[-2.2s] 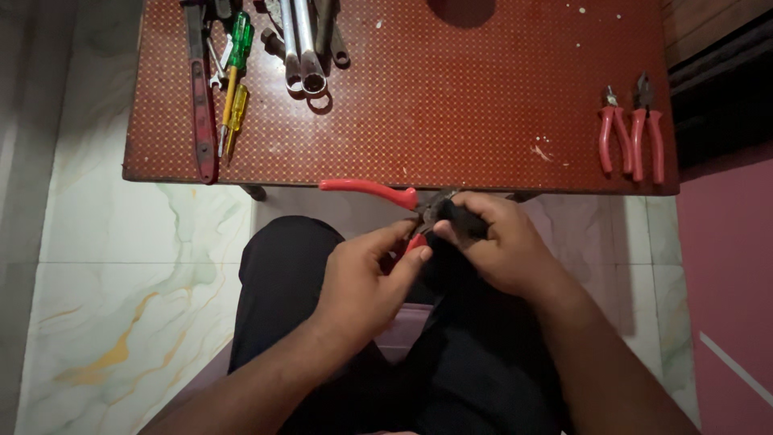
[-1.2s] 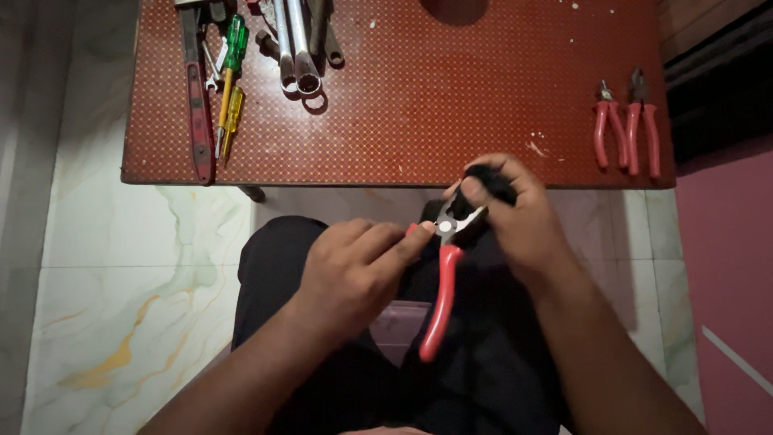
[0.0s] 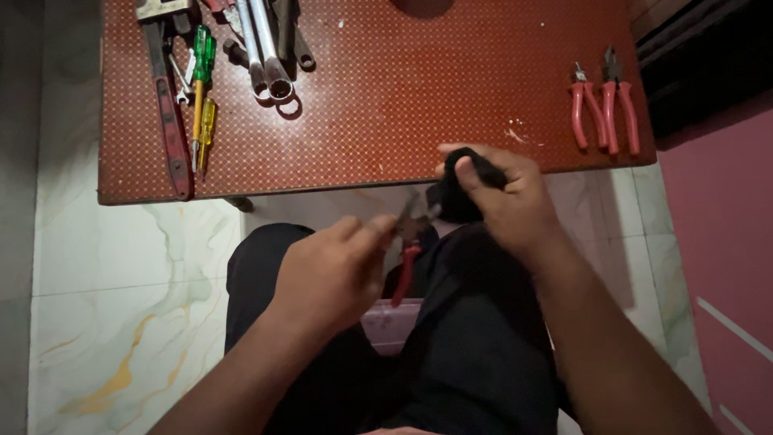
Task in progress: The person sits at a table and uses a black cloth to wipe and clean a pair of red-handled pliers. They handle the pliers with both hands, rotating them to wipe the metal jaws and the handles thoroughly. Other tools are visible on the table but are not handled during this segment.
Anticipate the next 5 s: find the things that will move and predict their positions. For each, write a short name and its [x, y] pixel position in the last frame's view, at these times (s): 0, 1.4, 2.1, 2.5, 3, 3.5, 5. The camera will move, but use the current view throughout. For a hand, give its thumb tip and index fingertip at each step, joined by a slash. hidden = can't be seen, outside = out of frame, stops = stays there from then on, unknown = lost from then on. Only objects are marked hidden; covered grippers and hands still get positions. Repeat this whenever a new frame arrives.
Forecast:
red-handled pliers: [405, 242] [395, 243] [394, 248] [396, 242] [390, 231] [395, 233] [389, 235]
black cloth: [465, 185] [432, 215] [425, 225] [420, 226] [448, 206] [459, 217] [420, 229]
left hand: [379, 251]/[387, 221] [400, 253]/[394, 220] [396, 259]/[392, 233] [399, 254]/[396, 225] [384, 235]/[395, 222] [379, 230]/[398, 229] [372, 235]/[397, 245]
right hand: [461, 161]/[446, 151] [420, 221]/[408, 198] [420, 233]/[410, 199] [414, 226]/[418, 204] [459, 176]/[449, 164] [478, 164]/[465, 190] [408, 235]/[399, 203]

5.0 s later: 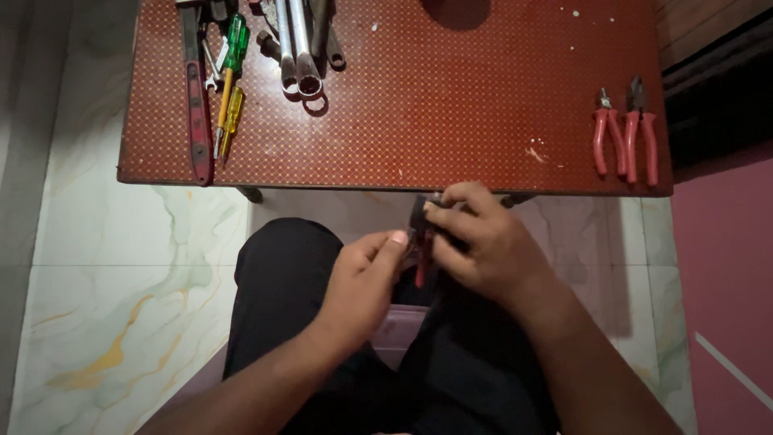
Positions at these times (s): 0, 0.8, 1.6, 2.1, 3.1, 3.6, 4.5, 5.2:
black cloth: [448, 236] [454, 227] [449, 221] [440, 233] [444, 224] [472, 227] [480, 215] [470, 222]
left hand: [399, 236]/[422, 249] [409, 229]/[432, 248] [400, 225]/[419, 240] [400, 229]/[421, 235] [395, 228]/[414, 224] [401, 229]/[425, 226] [414, 233]/[433, 222] [425, 268]/[421, 235]
right hand: [435, 240]/[430, 208] [455, 220]/[439, 204] [450, 217]/[430, 202] [448, 221]/[430, 203] [433, 213]/[422, 202] [477, 194]/[467, 181] [469, 202]/[464, 183] [450, 213]/[452, 211]

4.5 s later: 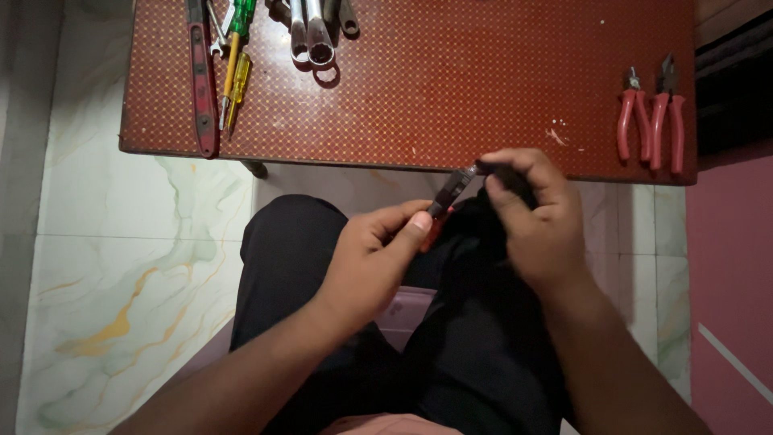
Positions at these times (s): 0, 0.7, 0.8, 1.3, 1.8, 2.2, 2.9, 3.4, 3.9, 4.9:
red-handled pliers: [436, 214] [436, 216] [438, 216] [443, 223] [439, 224] [442, 220] [439, 222] [433, 226] [438, 234] [436, 238]
black cloth: [501, 197] [488, 204] [493, 200] [496, 203] [482, 212] [496, 217] [496, 195] [501, 201] [488, 210] [475, 216]
left hand: [431, 213]/[451, 203] [440, 251]/[437, 216] [439, 251]/[438, 215] [440, 235]/[443, 213] [441, 244]/[439, 219] [447, 246]/[445, 216] [434, 231]/[437, 215] [425, 234]/[426, 228] [435, 238]/[435, 230] [433, 244]/[431, 242]
right hand: [490, 182]/[486, 161] [468, 193]/[469, 192] [477, 185]/[473, 190] [491, 187]/[476, 185] [467, 203]/[465, 203] [488, 180]/[480, 193] [480, 208]/[469, 181] [478, 208]/[474, 193] [474, 225]/[459, 180] [475, 234]/[454, 212]

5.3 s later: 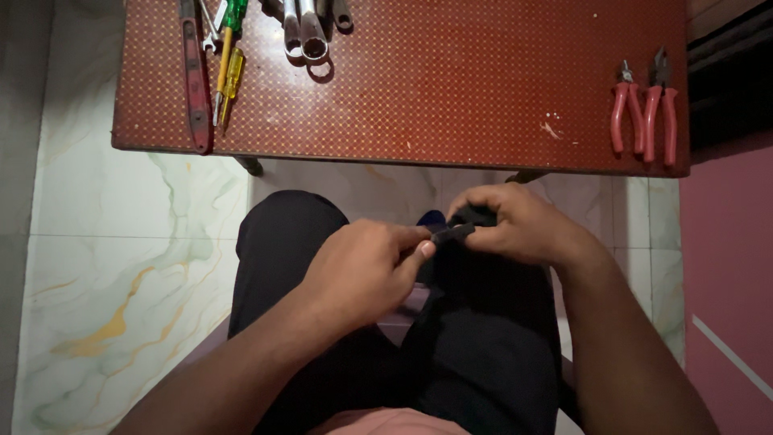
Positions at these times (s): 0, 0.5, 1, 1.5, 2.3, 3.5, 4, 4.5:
red-handled pliers: [434, 238] [432, 236] [432, 235] [432, 235] [434, 237] [427, 220] [435, 229] [447, 250]
black cloth: [473, 220] [478, 223] [468, 222] [476, 221] [470, 218] [467, 214] [496, 196] [509, 213]
left hand: [432, 245]/[430, 239] [426, 242]/[424, 238] [430, 240]/[427, 234] [427, 240]/[421, 241] [429, 243]/[427, 239] [424, 232]/[421, 222] [415, 208]/[426, 227] [417, 215]/[434, 267]
right hand: [466, 240]/[452, 227] [475, 242]/[449, 230] [466, 235]/[454, 227] [476, 239]/[453, 231] [473, 239]/[445, 222] [460, 204]/[449, 194] [498, 149]/[491, 153] [525, 190]/[515, 155]

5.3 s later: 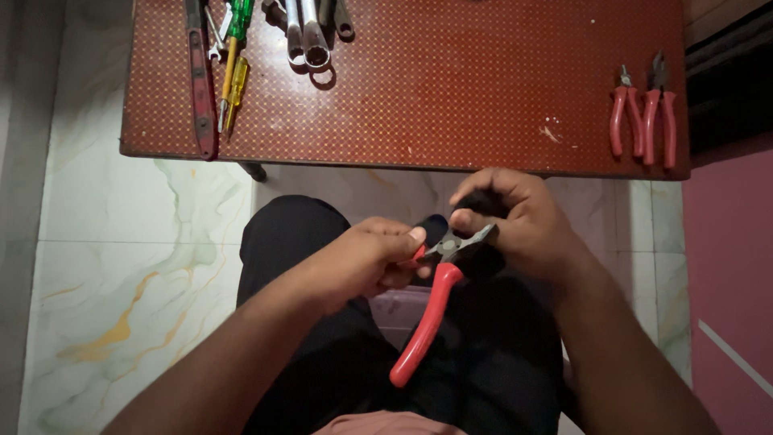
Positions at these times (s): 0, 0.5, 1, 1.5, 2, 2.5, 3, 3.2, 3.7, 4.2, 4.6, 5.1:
red-handled pliers: [436, 261] [435, 266] [433, 266] [433, 262] [422, 257] [424, 232] [400, 181] [401, 195] [400, 210] [403, 208] [402, 206] [410, 204]
black cloth: [481, 220] [483, 223] [482, 224] [478, 221] [486, 226] [498, 198] [492, 215] [481, 222] [465, 222] [464, 239] [455, 238] [444, 225]
left hand: [424, 230]/[425, 270] [420, 239]/[415, 278] [419, 239]/[411, 276] [420, 235]/[414, 270] [412, 228]/[404, 266] [395, 196]/[411, 240] [404, 211]/[390, 201] [414, 230]/[393, 204] [411, 241]/[400, 226] [408, 235]/[398, 228] [404, 229]/[396, 221] [412, 232]/[406, 222]
right hand: [458, 221]/[454, 206] [457, 231]/[451, 212] [464, 239]/[446, 207] [451, 228]/[460, 203] [479, 217]/[473, 184] [532, 140]/[515, 140] [525, 156]/[514, 156] [501, 199]/[496, 178] [454, 249]/[461, 230] [450, 253]/[439, 233] [443, 238]/[430, 227] [455, 222]/[439, 202]

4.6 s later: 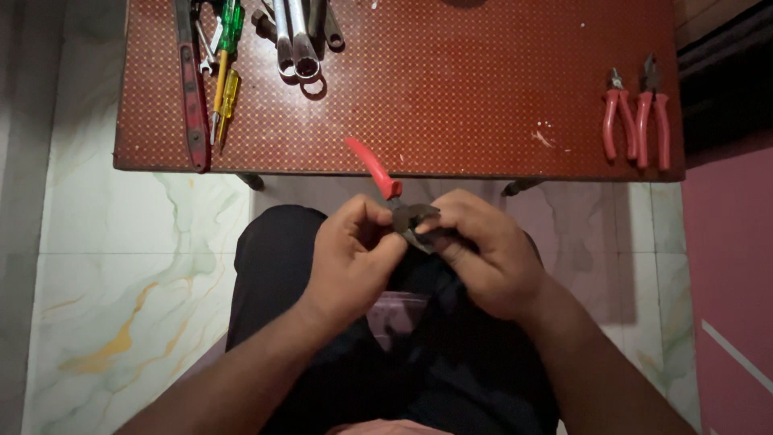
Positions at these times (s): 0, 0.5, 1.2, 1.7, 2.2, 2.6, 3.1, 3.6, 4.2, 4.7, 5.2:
red-handled pliers: [397, 213] [405, 211] [406, 210] [400, 206] [407, 199] [413, 205] [404, 203] [413, 210] [390, 198] [402, 205] [403, 194]
black cloth: [449, 245] [437, 232] [441, 225] [438, 222] [457, 229] [462, 218] [448, 224] [435, 229] [431, 235] [450, 241] [444, 259]
left hand: [400, 236]/[391, 228] [408, 238]/[401, 229] [411, 237]/[404, 225] [404, 232]/[399, 220] [408, 227]/[402, 214] [415, 235]/[411, 221] [407, 227]/[403, 215] [415, 237]/[413, 225] [382, 208]/[399, 190] [382, 207]/[404, 209] [370, 182]/[400, 215]
right hand: [438, 245]/[424, 234] [449, 228]/[432, 210] [444, 231]/[430, 214] [441, 228]/[427, 220] [469, 206]/[458, 198] [447, 231]/[447, 215] [444, 230]/[430, 215] [437, 224]/[430, 207] [448, 214]/[435, 204] [444, 212]/[423, 202] [431, 225]/[414, 215]

